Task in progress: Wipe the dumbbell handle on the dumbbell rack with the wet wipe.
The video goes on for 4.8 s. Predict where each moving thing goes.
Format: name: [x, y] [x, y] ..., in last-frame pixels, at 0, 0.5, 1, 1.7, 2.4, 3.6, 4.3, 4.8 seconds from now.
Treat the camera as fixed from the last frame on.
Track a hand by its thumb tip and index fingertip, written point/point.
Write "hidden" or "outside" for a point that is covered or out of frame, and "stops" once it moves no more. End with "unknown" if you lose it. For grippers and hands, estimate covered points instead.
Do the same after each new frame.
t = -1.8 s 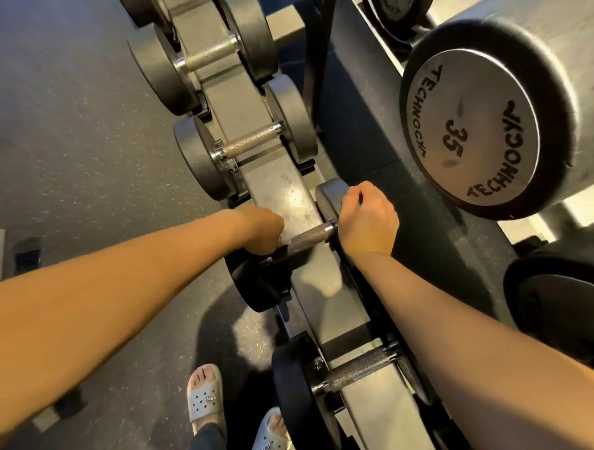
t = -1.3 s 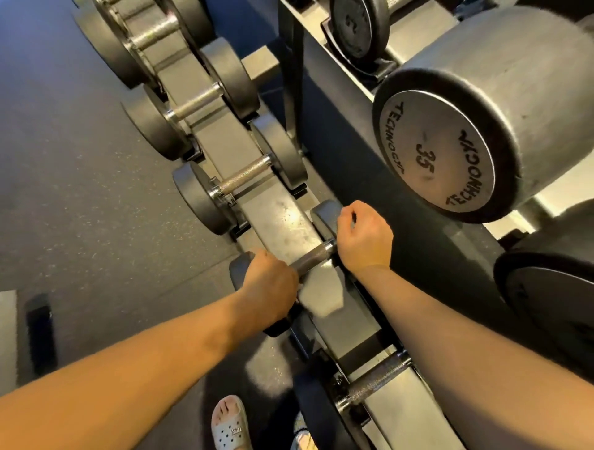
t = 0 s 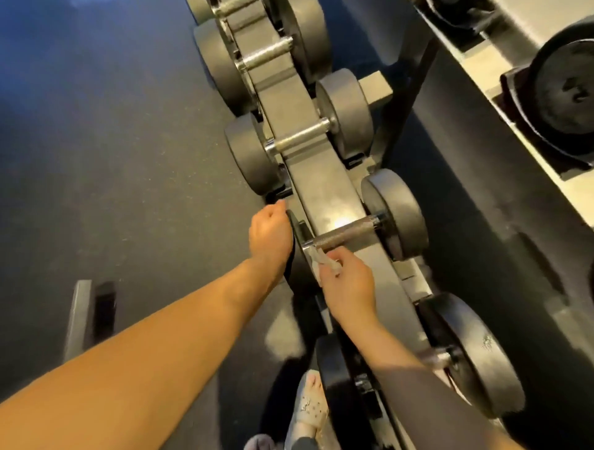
white wet wipe: [323, 262] [318, 253] [318, 253] hidden hidden [345, 252] [314, 234] [340, 243]
left hand: [282, 204]/[293, 217] [279, 208]/[295, 214] [277, 209]/[291, 210] [280, 210]/[292, 209] [277, 209]/[287, 207] [280, 209]/[295, 215] [282, 206]/[292, 211] [285, 204]/[291, 204]
right hand: [324, 261]/[322, 267] [317, 260]/[312, 259] [321, 255]/[316, 267] [303, 239]/[312, 255] [308, 239]/[324, 257] [348, 245]/[337, 250] [317, 239]/[328, 243] [328, 243]/[322, 240]

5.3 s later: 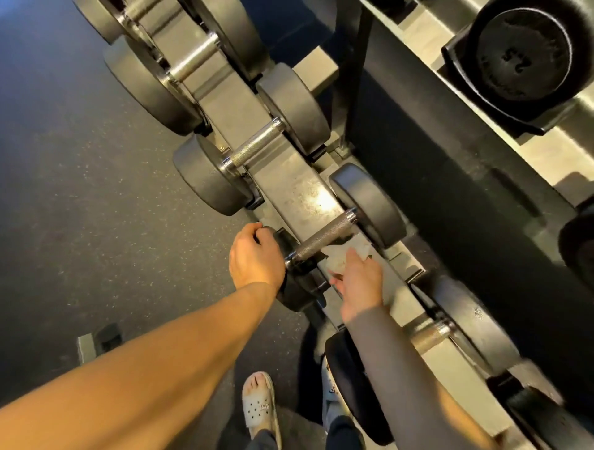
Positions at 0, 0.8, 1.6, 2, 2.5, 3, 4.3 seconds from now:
white wet wipe: [351, 251] hidden [347, 236] [353, 232] [337, 221] [344, 209] [350, 217]
left hand: [256, 229]/[264, 223] [257, 229]/[270, 230] [257, 231]/[269, 230] [258, 230]/[273, 234] [338, 219]/[347, 222] [346, 219]/[360, 218] [368, 233]/[357, 227]
right hand: [353, 248]/[345, 249] [346, 243]/[342, 236] [349, 237]/[350, 224] [352, 234]/[353, 227] [344, 231]/[338, 221] [374, 163]/[359, 166] [377, 164]/[368, 181]

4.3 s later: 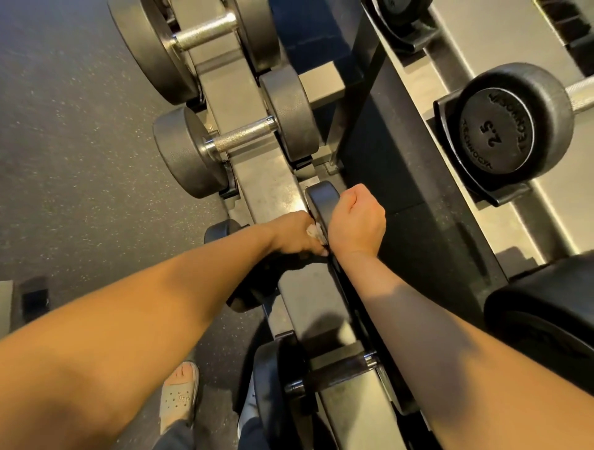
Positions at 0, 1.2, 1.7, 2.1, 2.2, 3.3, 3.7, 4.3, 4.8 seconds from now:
white wet wipe: [316, 232] [304, 198] [311, 218] [314, 224] [314, 225] [323, 246] [312, 221] [315, 238] [313, 245]
left hand: [328, 252]/[319, 243] [314, 223]/[312, 229] [305, 217]/[309, 215] [310, 221]/[305, 242] [312, 221]/[306, 237] [312, 251]/[314, 240] [302, 220]/[309, 229] [308, 227]/[313, 234] [306, 227]/[316, 240]

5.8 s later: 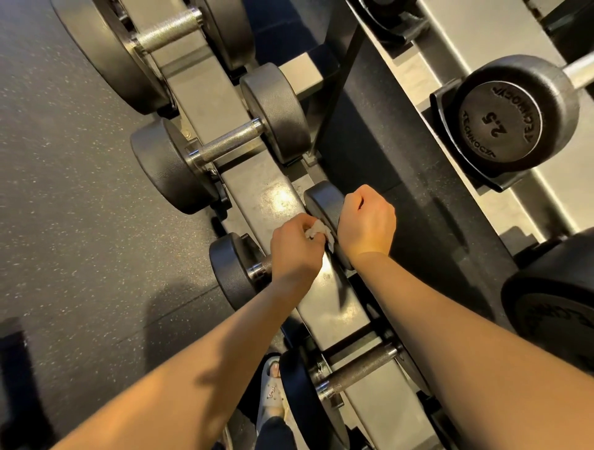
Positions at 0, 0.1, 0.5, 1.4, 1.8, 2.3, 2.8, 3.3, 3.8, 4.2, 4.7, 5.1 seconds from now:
white wet wipe: [320, 231] [318, 229] [293, 249] [289, 259] [304, 250] [313, 229] [315, 244] [298, 244] [283, 244] [272, 241] [255, 236] [201, 201]
left hand: [315, 231]/[321, 224] [311, 226]/[319, 221] [289, 252]/[292, 236] [285, 259]/[280, 253] [303, 250]/[297, 244] [312, 233]/[312, 232] [314, 245]/[307, 240] [289, 255]/[285, 247] [273, 248]/[277, 246] [269, 262]/[267, 250] [236, 235]/[244, 242] [174, 180]/[189, 161]
right hand: [359, 191]/[347, 208] [358, 190]/[347, 207] [357, 191]/[347, 208] [358, 191]/[347, 207] [358, 190]/[347, 207] [355, 190]/[347, 208] [355, 190]/[348, 208] [354, 189]/[348, 206] [354, 189]/[347, 206] [354, 191]/[346, 207] [344, 191]/[339, 188] [199, 194]/[199, 185]

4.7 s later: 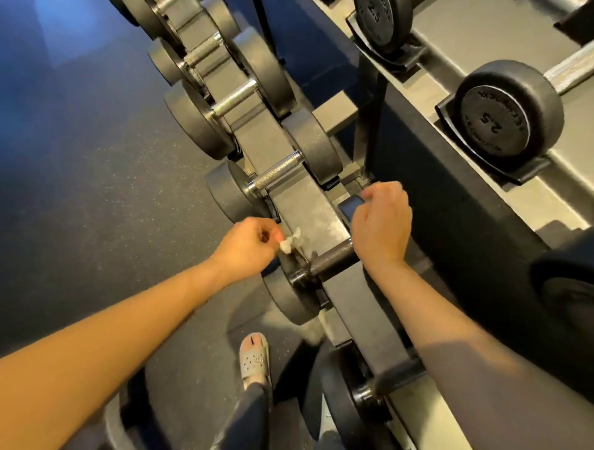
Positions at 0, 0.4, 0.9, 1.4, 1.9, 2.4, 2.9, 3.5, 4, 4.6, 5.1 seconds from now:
white wet wipe: [291, 242] [250, 217] [249, 191] [248, 171] [257, 173] [266, 176] [277, 176] [292, 177] [267, 183] hidden hidden
left hand: [276, 242]/[282, 247] [231, 202]/[241, 188] [228, 155]/[237, 163] [228, 157]/[237, 162] [228, 157]/[238, 164] [238, 158]/[241, 171] [240, 162]/[242, 173] [239, 162]/[241, 173] [232, 161]/[237, 165] [230, 163]/[235, 164] [230, 163]/[232, 158]
right hand: [365, 200]/[361, 199] [249, 212]/[249, 205] [255, 187]/[255, 190] [254, 173]/[256, 173] [261, 191]/[258, 185] [271, 173]/[269, 179] [278, 174]/[279, 173] [290, 179]/[290, 173] [267, 185]/[267, 182] [249, 175]/[250, 175] [257, 176]/[257, 175]

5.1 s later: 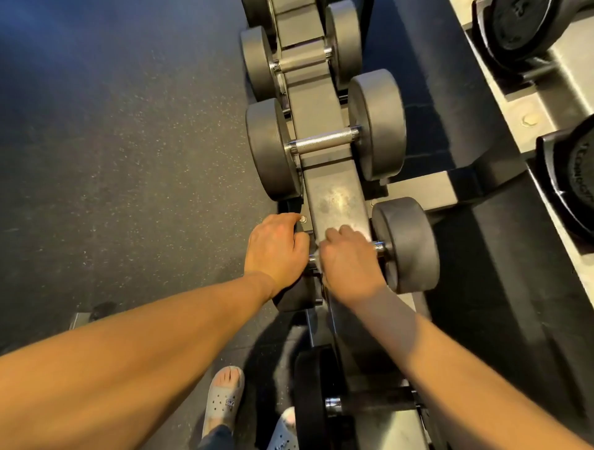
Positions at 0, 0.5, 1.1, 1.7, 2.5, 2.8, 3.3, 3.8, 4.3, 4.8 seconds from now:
white wet wipe: hidden [333, 254] [373, 258] [372, 262] [358, 243] [356, 259] [372, 229] [369, 238] [360, 243] [360, 240]
left hand: [297, 230]/[298, 218] [299, 234]/[301, 222] [332, 228]/[331, 224] [440, 220]/[419, 229] [437, 217]/[413, 230] [435, 218]/[416, 232] [380, 223]/[372, 225] [371, 238]/[378, 229] [357, 242]/[357, 241] [359, 243]/[363, 244]
right hand: [323, 257]/[321, 253] [333, 254]/[334, 265] [372, 257]/[373, 261] [372, 267]/[367, 263] [378, 243]/[367, 246] [370, 271]/[360, 263] [362, 235]/[364, 225] [462, 207]/[456, 216] [440, 211]/[420, 222] [441, 211]/[420, 222]

